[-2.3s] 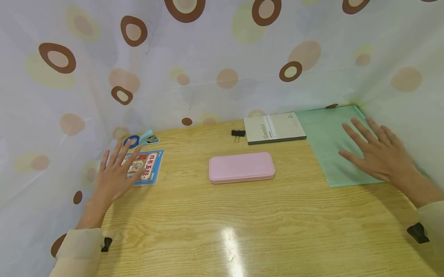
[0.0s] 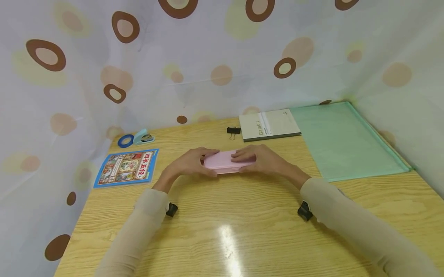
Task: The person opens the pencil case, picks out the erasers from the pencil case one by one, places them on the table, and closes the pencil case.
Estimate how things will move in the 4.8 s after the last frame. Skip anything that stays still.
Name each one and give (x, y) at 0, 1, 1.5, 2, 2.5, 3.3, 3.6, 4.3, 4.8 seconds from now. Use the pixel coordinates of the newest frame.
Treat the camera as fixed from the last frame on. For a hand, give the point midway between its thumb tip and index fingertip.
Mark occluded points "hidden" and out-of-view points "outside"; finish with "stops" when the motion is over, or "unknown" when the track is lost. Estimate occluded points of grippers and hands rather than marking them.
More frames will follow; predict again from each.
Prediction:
light pink eraser: hidden hidden hidden hidden (245, 157) (245, 157) (245, 157) (242, 155) (253, 152)
left hand: (223, 161) (222, 160) (222, 159) (223, 164) (212, 156) (216, 160) stops
right hand: (239, 164) (239, 162) (239, 161) (256, 157) (259, 139) (266, 135) (260, 140) (244, 156) (258, 144)

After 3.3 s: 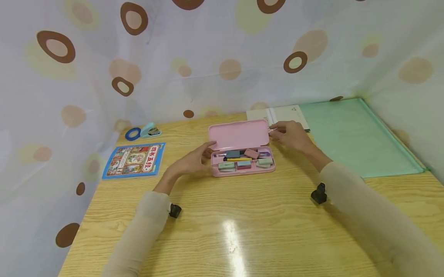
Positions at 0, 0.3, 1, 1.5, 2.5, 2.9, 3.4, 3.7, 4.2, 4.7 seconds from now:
light pink eraser: (252, 153) (252, 153) (249, 151) (259, 148) (281, 143) stops
dark blue eraser: (233, 154) (233, 154) (233, 154) (233, 154) (233, 154) (233, 154) (233, 154) (232, 154) (233, 154) (253, 144)
right hand: (273, 132) (267, 137) (251, 152) (265, 140) (278, 137) (261, 140) (242, 150) (238, 153) (238, 154) (258, 144)

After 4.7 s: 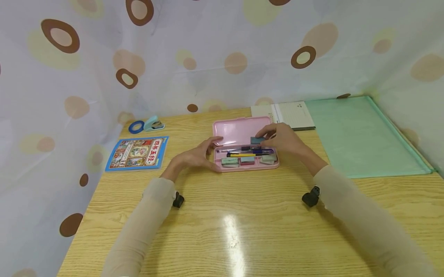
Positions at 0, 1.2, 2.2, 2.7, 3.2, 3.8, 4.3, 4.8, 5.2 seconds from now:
dark blue eraser: (257, 141) (303, 139) stops
pale gray-green eraser: (268, 158) (268, 158) (269, 157) (282, 144) (289, 146) (287, 148) hidden hidden hidden
right hand: (263, 141) (301, 137) (273, 157) (284, 146) (291, 147) (289, 146) (275, 154) (269, 159) (268, 160)

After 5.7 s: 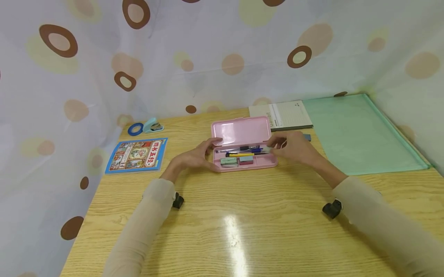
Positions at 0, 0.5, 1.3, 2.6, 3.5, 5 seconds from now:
small off-white eraser: (268, 149) (296, 142) (305, 145) stops
light blue eraser: (246, 158) (246, 158) (246, 158) (252, 155) (286, 155) (288, 154)
right hand: (273, 149) (299, 141) (300, 141) (257, 156) (287, 152) (253, 161)

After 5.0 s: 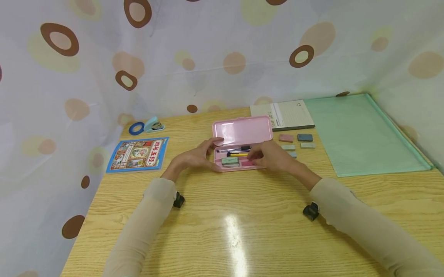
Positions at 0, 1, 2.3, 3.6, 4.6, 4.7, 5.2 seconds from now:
deep pink eraser: (248, 162) (288, 147) hidden (309, 155) stops
mint green eraser: (230, 161) (230, 161) (230, 161) (250, 153) (293, 164) stops
right hand: (254, 161) (292, 145) (267, 150) (257, 154) (299, 162) (298, 160) (264, 158)

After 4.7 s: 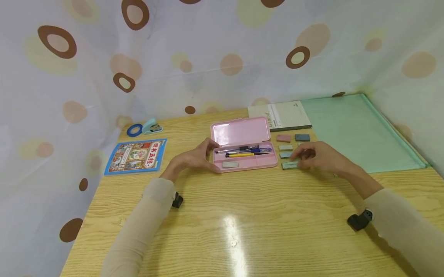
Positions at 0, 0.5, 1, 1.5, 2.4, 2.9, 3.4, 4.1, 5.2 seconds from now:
pink pencil case: (242, 146) (242, 147) (242, 147) (242, 147) (242, 147) (242, 147) (243, 147) (243, 147) (244, 156)
white eraser: (230, 164) (230, 164) (229, 165) (228, 165) (272, 153) (312, 159) (313, 163) (311, 163) hidden
right hand: (296, 159) (262, 158) (237, 164) (236, 162) (278, 148) (314, 153) (316, 154) (279, 120) (259, 154)

